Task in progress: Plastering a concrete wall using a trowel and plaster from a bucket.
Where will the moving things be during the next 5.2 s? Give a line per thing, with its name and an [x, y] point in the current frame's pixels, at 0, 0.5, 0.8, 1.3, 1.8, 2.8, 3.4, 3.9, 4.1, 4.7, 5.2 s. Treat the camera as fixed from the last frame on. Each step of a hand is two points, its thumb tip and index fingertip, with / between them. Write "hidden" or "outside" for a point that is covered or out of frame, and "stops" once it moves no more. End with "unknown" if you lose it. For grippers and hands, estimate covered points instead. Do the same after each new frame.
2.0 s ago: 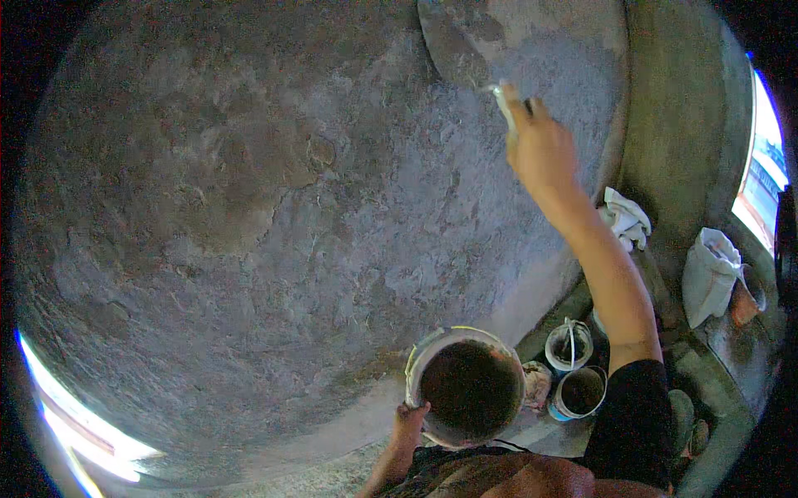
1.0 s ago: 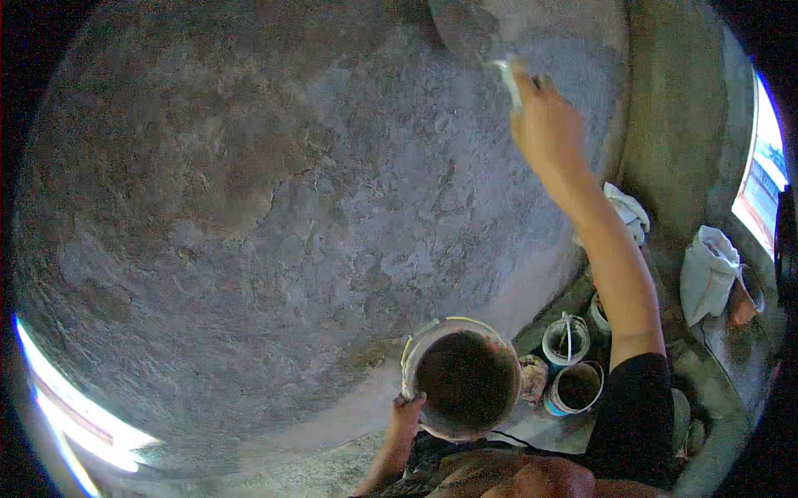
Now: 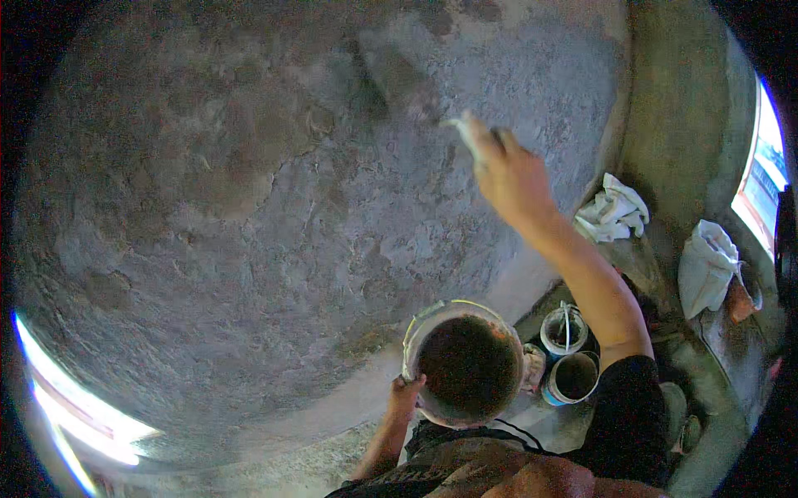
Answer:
plaster bucket with yellow handle: [464, 365] [465, 370] [474, 374] [533, 360] [511, 386] [496, 402] [480, 398] [482, 376] [481, 385] [454, 376] [440, 382]
pointed trowel with pale handle: [414, 95] [435, 157] [568, 275] [581, 403] [518, 381] [482, 403] [516, 424] [549, 416] [579, 367] [510, 89] [473, 40]
left hand: [426, 376]/[421, 377] [426, 372]/[419, 373] [428, 363]/[433, 349] [493, 343]/[478, 341] [492, 356]/[487, 338] [480, 373]/[479, 358] [457, 378]/[453, 362] [451, 376]/[446, 364] [457, 382]/[450, 366] [431, 376]/[421, 370] [416, 380]/[404, 377]
right hand: [487, 156]/[476, 116] [514, 202]/[499, 163] [570, 333]/[582, 318] [608, 443]/[623, 423] [529, 407]/[531, 404] [500, 424]/[500, 422] [548, 456]/[543, 441] [568, 451]/[563, 433] [576, 420]/[583, 399] [557, 157]/[574, 141] [518, 99]/[534, 80]

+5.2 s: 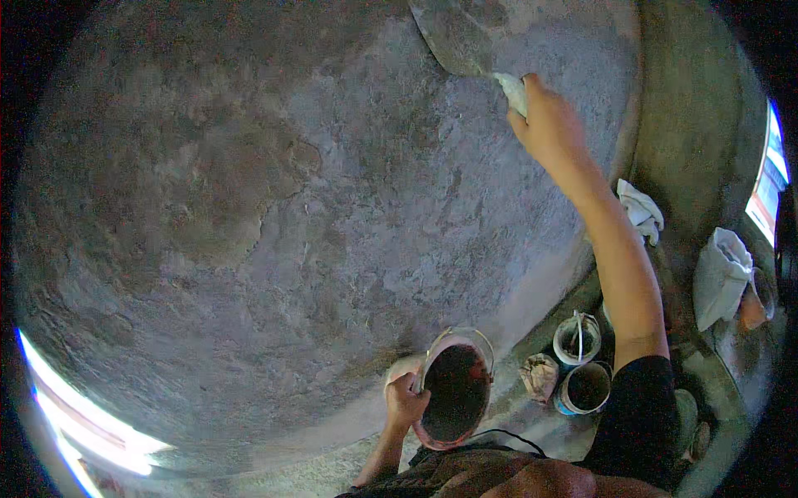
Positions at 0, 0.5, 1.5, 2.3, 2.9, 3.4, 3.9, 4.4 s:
plaster bucket with yellow handle: [449, 391] [453, 391] [448, 400] [459, 386] [423, 390] [437, 425] [440, 433] [438, 432]
pointed trowel with pale handle: [465, 52] [454, 40] [453, 55] [577, 263] [599, 390] [594, 484] [468, 429] [448, 444]
left hand: [425, 390]/[414, 387] [429, 392]/[421, 387] [423, 401]/[420, 378] [407, 390]/[407, 369] [387, 398]/[395, 369] [395, 411]/[414, 385] [404, 411]/[424, 385] [401, 413]/[426, 383]
right hand: [514, 111]/[529, 90] [498, 103]/[513, 84] [490, 117]/[503, 97] [585, 299]/[597, 279] outside outside [475, 475]/[483, 451] [478, 479]/[474, 454]

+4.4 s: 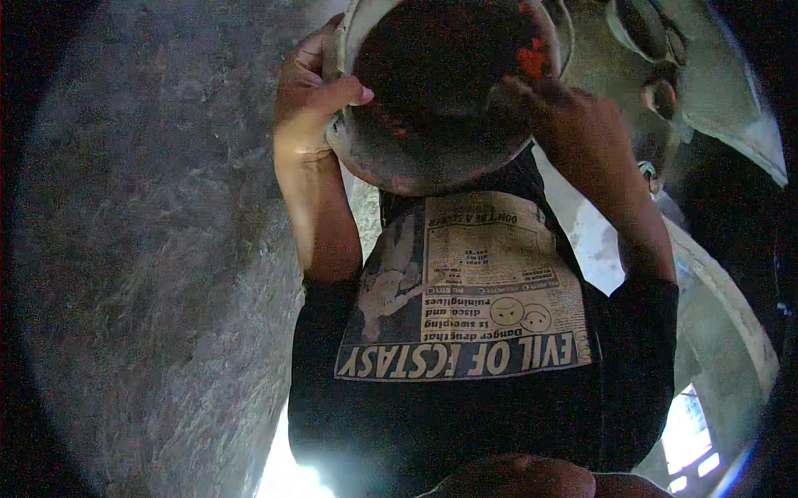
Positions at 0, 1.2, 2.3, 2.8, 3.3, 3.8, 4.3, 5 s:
plaster bucket with yellow handle: [443, 77] [452, 76] [407, 76] [400, 44] [389, 19] [393, 16] stops
pointed trowel with pale handle: [461, 90] [464, 85] [516, 58] hidden hidden hidden hidden hidden
left hand: [363, 92]/[356, 25] [396, 80]/[388, 2] [335, 74]/[315, 44] [321, 60]/[307, 35] [317, 56]/[305, 50] [326, 76]/[318, 61] [328, 64]/[320, 53] [318, 60]/[309, 46]
right hand: [540, 120]/[509, 85] [528, 94]/[513, 84] [582, 114]/[563, 103] unknown

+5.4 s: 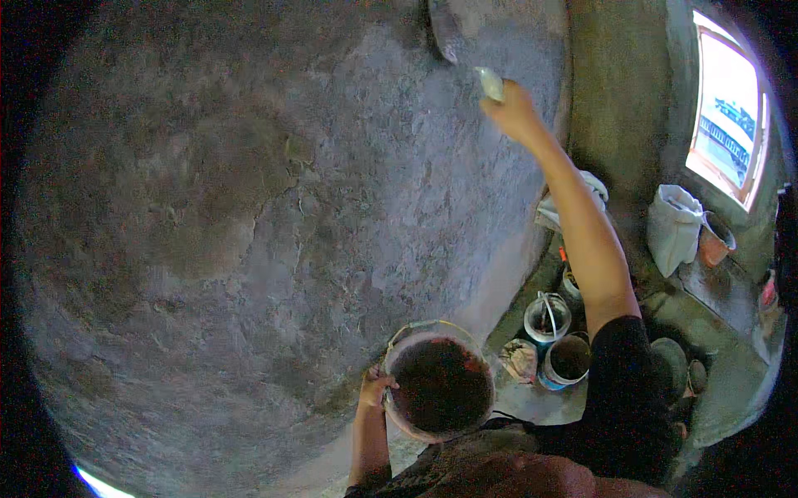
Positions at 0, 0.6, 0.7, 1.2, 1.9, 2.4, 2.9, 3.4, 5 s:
plaster bucket with yellow handle: [438, 382] [438, 385] [434, 387] [441, 386] [444, 389] [452, 381] [467, 372] [451, 385] [421, 378]
pointed trowel with pale handle: [449, 42] [442, 43] [426, 56] [439, 55] [416, 68] [443, 39] [437, 63] [420, 100] hidden
left hand: [388, 382]/[387, 373] [390, 387]/[388, 378] [386, 387]/[382, 379] [395, 387]/[392, 377] [398, 392]/[391, 380] [406, 388]/[402, 377] [422, 376]/[416, 361] [410, 391]/[403, 377] [385, 392]/[379, 368]
right hand: [473, 108]/[487, 97] [477, 102]/[487, 95] [463, 113]/[472, 102] [475, 109]/[485, 96] [463, 114]/[470, 94] [478, 89]/[486, 73] [490, 112]/[494, 91] [487, 126]/[485, 100] [684, 391]/[678, 390]

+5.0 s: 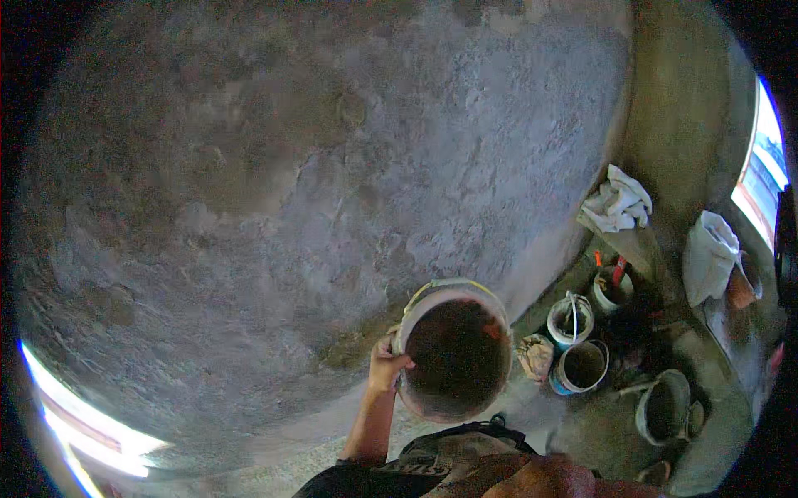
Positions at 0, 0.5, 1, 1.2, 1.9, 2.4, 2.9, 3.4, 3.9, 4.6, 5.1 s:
plaster bucket with yellow handle: [454, 352] [439, 377] [445, 387] [474, 399] [429, 414] [443, 442] [443, 440] [433, 430] [420, 417] [364, 400] [345, 360]
pointed trowel with pale handle: hidden [522, 382] [599, 423] [597, 445] [459, 420] [448, 438] [436, 445] [412, 452] [456, 436] [493, 372] [419, 163]
left hand: [415, 359]/[414, 333] [394, 382]/[399, 353] [390, 395]/[396, 356] [412, 411]/[413, 381] [392, 411]/[406, 401] [407, 435]/[425, 425] [409, 431]/[425, 417] [390, 415]/[410, 399] [377, 407]/[392, 387] [330, 402]/[328, 380] [301, 360]/[301, 334]
right hand: [676, 438]/[671, 436] [510, 422]/[524, 415] [555, 456]/[570, 446] [587, 481]/[610, 468] [492, 453]/[496, 445] [464, 466]/[467, 465] [446, 476]/[449, 473] [438, 496]/[450, 482] [464, 483]/[471, 473] [477, 443]/[495, 414] [428, 270]/[440, 237]

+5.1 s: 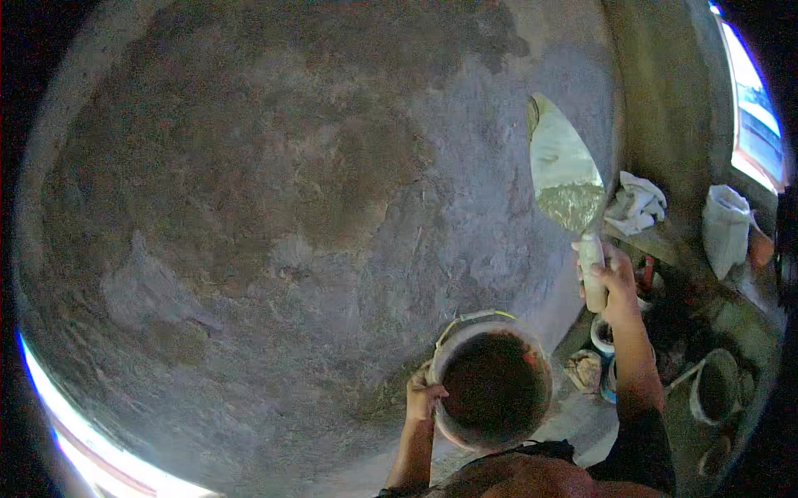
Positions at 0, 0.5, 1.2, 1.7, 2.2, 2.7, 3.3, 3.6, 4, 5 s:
pointed trowel with pale handle: [570, 187] [570, 143] [588, 155] [566, 85] [517, 55] [489, 46] [476, 48] [492, 27] [504, 30] [509, 50]
right hand: [593, 269]/[588, 246] [604, 234]/[570, 216] [606, 230]/[586, 219] [577, 135]/[583, 136] [545, 96]/[553, 87] [526, 86]/[531, 69] [520, 92]/[528, 75] [528, 67]/[536, 51] [539, 71]/[547, 58] [557, 88]/[561, 68]

